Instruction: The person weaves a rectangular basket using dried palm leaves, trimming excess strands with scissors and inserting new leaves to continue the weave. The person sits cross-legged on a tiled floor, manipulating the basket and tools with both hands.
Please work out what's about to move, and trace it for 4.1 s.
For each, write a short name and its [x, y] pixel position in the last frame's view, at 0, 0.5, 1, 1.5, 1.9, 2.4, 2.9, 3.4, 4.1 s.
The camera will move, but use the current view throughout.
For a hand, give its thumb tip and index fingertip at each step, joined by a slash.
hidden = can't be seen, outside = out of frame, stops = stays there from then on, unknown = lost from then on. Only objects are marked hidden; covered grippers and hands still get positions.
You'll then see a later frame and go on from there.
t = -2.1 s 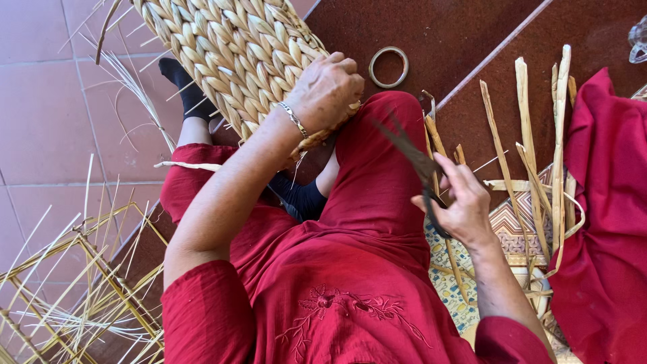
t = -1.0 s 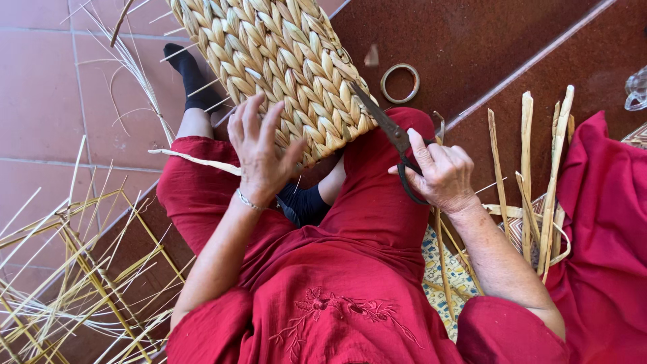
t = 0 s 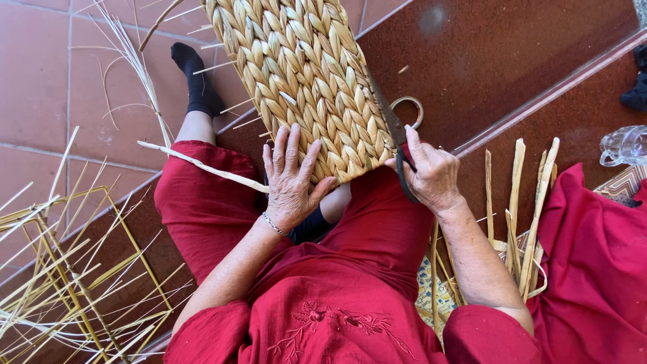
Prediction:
rectangular woven basket: [303, 81] [295, 94] [296, 92] [302, 92] [295, 94] [286, 85] [295, 90] [292, 84] [302, 86]
black-handled scissors: [394, 129] [358, 145] [348, 152] [335, 139] [358, 113] [351, 106] [354, 117] [356, 113] [362, 87]
left hand: [334, 182]/[318, 142] [282, 148]/[267, 135] [264, 114]/[263, 100] [274, 121]/[283, 117] [271, 123]/[280, 113] [287, 154]/[284, 153] [318, 38]/[297, 28] [322, 37]/[313, 38] [307, 1]/outside
right hand: [385, 160]/[407, 124] [364, 176]/[371, 133] [362, 181]/[359, 139] [346, 172]/[340, 125] [348, 148]/[368, 102] [350, 143]/[365, 97] [350, 149]/[360, 107] [357, 149]/[368, 103] [357, 125]/[378, 78]

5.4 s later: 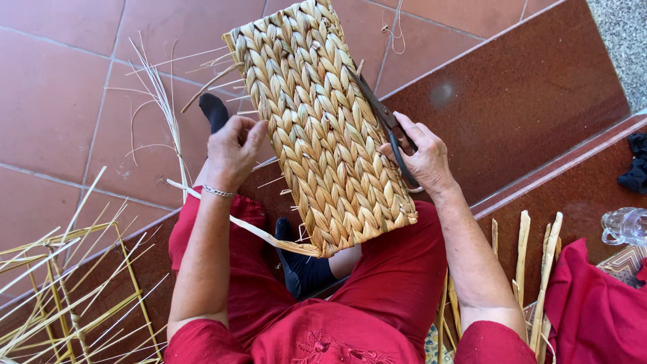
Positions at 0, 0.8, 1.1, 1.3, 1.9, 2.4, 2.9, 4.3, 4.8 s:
rectangular woven basket: [321, 129] [323, 128] [324, 133] [326, 133] [327, 135] [325, 139] [311, 138] [330, 158] [329, 144]
black-handled scissors: [387, 121] [398, 130] [365, 97] [342, 84] [337, 87] [336, 94] [315, 103] [483, 250] [490, 269]
left hand: [264, 124]/[256, 128] [280, 134]/[268, 128] [283, 138]/[272, 138] [284, 140]/[271, 134] [290, 26]/[281, 24] [277, 7]/[277, 14] [228, 79]/[221, 82] [297, 244]/[290, 243] [311, 217]/[318, 212]
right hand: [380, 148]/[397, 113] [388, 144]/[393, 122] [358, 133]/[382, 90] [337, 120]/[353, 74] [341, 123]/[347, 76] [334, 125]/[346, 83] [317, 138]/[325, 90] [475, 256]/[485, 244] [479, 271]/[492, 266]

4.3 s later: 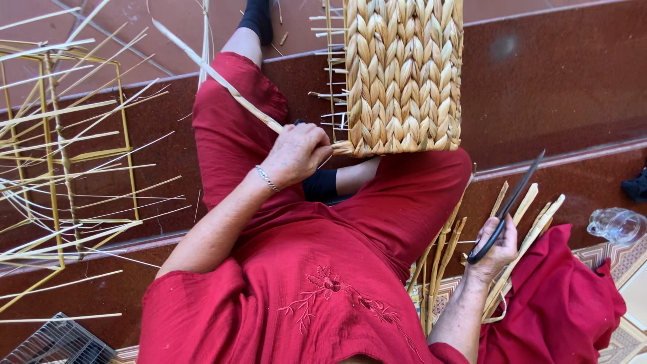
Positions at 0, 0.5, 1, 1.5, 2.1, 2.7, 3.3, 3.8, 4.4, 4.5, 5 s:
rectangular woven basket: [399, 66] [398, 53] [390, 34] [424, 16] [446, 37] [385, 47] [372, 83] [373, 92] [343, 91] [341, 88] [322, 74]
black-handled scissors: [502, 214] [494, 237] [508, 200] [582, 51] [596, 42] [509, 116] [493, 151] [490, 153] [515, 222] [504, 225] [484, 230]
left hand: [333, 150]/[326, 147] [353, 128]/[361, 125] [341, 104]/[342, 95] [322, 60]/[332, 39] [323, 10]/outside [277, 7]/outside [254, 33]/[238, 9] [254, 73]/[225, 47] [234, 70]/[216, 47] [231, 68]/[213, 45] [216, 51]/[195, 40]
right hand: [494, 217]/[504, 211] [482, 236]/[494, 235] [491, 208]/[505, 201] [554, 75]/[563, 64] [565, 54]/[576, 46] [487, 130]/[491, 115] [469, 177]/[471, 155] [462, 172]/[468, 156] [485, 232]/[505, 225] [475, 233]/[495, 228] [454, 237]/[473, 233]

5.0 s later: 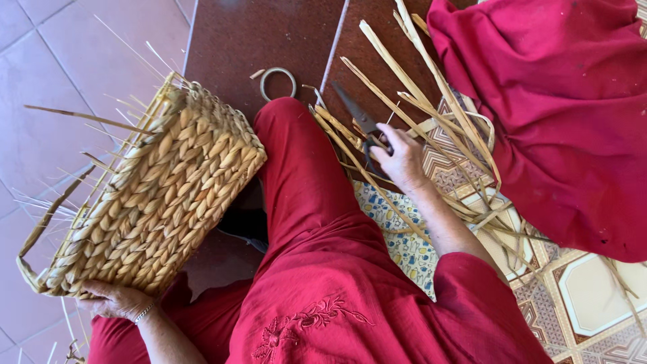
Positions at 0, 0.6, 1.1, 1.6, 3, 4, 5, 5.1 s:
rectangular woven basket: [157, 192] [158, 187] [163, 197] [104, 238] [100, 248] [122, 233] [130, 223] [131, 224]
black-handled scissors: [366, 125] [264, 195] stops
wide dried palm leaf strand: [406, 83] [406, 83] [417, 88] [269, 223] [155, 273] [181, 266] [195, 257] [196, 255]
left hand: [85, 282]/[80, 284] [90, 270]/[93, 277] [103, 282]/[64, 264] [203, 248]/[180, 219] [10, 242]/[9, 236] [119, 223]/[119, 205] [116, 220]/[121, 206] [116, 217]/[122, 206]
right hand: [372, 146]/[377, 126] [370, 164]/[379, 169] [401, 76]/[409, 61] [234, 230]/[222, 220] [117, 238]/[67, 246] [115, 237]/[55, 250] [140, 224]/[97, 225] [134, 227]/[97, 224]

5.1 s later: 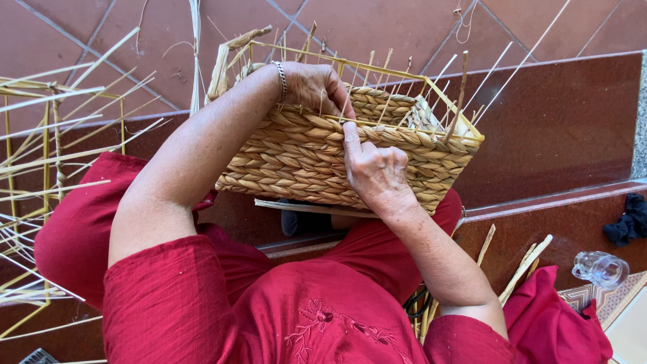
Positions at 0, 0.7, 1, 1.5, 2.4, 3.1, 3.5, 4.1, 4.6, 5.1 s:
rectangular woven basket: [342, 136] [353, 147] [357, 147] [358, 150] [353, 149] [354, 150] [352, 151] [355, 148] [357, 147] [360, 140]
wide dried palm leaf strand: [359, 213] [393, 198] [380, 191] [374, 186] [372, 194] [371, 194] [372, 195] [354, 222] [274, 176] [278, 157]
left hand: [343, 122]/[351, 121] [349, 104]/[341, 112] [339, 77]/[340, 91] [368, 132]/[369, 131] [366, 138]/[366, 138] [369, 135]/[367, 137] [366, 141]/[365, 142] [380, 105]/[389, 97] [363, 133]/[371, 120] [297, 127]/[319, 90]
right hand: [356, 149]/[351, 120] [374, 179]/[384, 156] [365, 186]/[378, 161] [371, 192]/[377, 162] [363, 170]/[374, 147] [367, 168]/[375, 151] [376, 160]/[377, 155] [394, 162]/[399, 159] [383, 185]/[386, 183] [432, 159]/[438, 154]

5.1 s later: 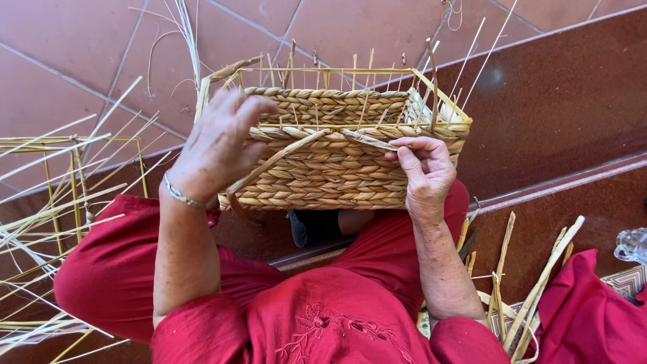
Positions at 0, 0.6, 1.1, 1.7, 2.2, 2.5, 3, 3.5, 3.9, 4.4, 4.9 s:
rectangular woven basket: [332, 144] [327, 145] [332, 146] [334, 146] [336, 145] [335, 145] [331, 151] [352, 148] [356, 155] [361, 146] [354, 140]
wide dried palm leaf strand: [253, 174] [380, 202] [418, 195] [428, 195] [415, 197] [405, 200] [417, 208] [410, 227] [414, 196] [435, 195] [402, 218]
thin dried palm leaf strand: [501, 263] [501, 263] [501, 263] [501, 263] [501, 263] [501, 263] [501, 263] [501, 263] [501, 263] [516, 205] [518, 181]
left hand: [260, 143]/[270, 106] [361, 141]/[361, 110] [368, 148]/[355, 139] [363, 139]/[367, 127] [365, 127]/[357, 118] [364, 133]/[376, 114] [385, 148]/[375, 140] [376, 136]/[369, 132] [364, 130]/[364, 122] [378, 138]/[380, 132] [378, 146]/[382, 142]
right hand: [404, 149]/[409, 143] [378, 168]/[382, 146] [409, 117]/[418, 121] [424, 122]/[429, 132] [402, 171]/[415, 183] [380, 182]/[397, 164] [393, 135]/[406, 139] [398, 147]/[410, 158] [487, 183]/[487, 185] [512, 202]/[512, 201] [401, 132]/[411, 132]

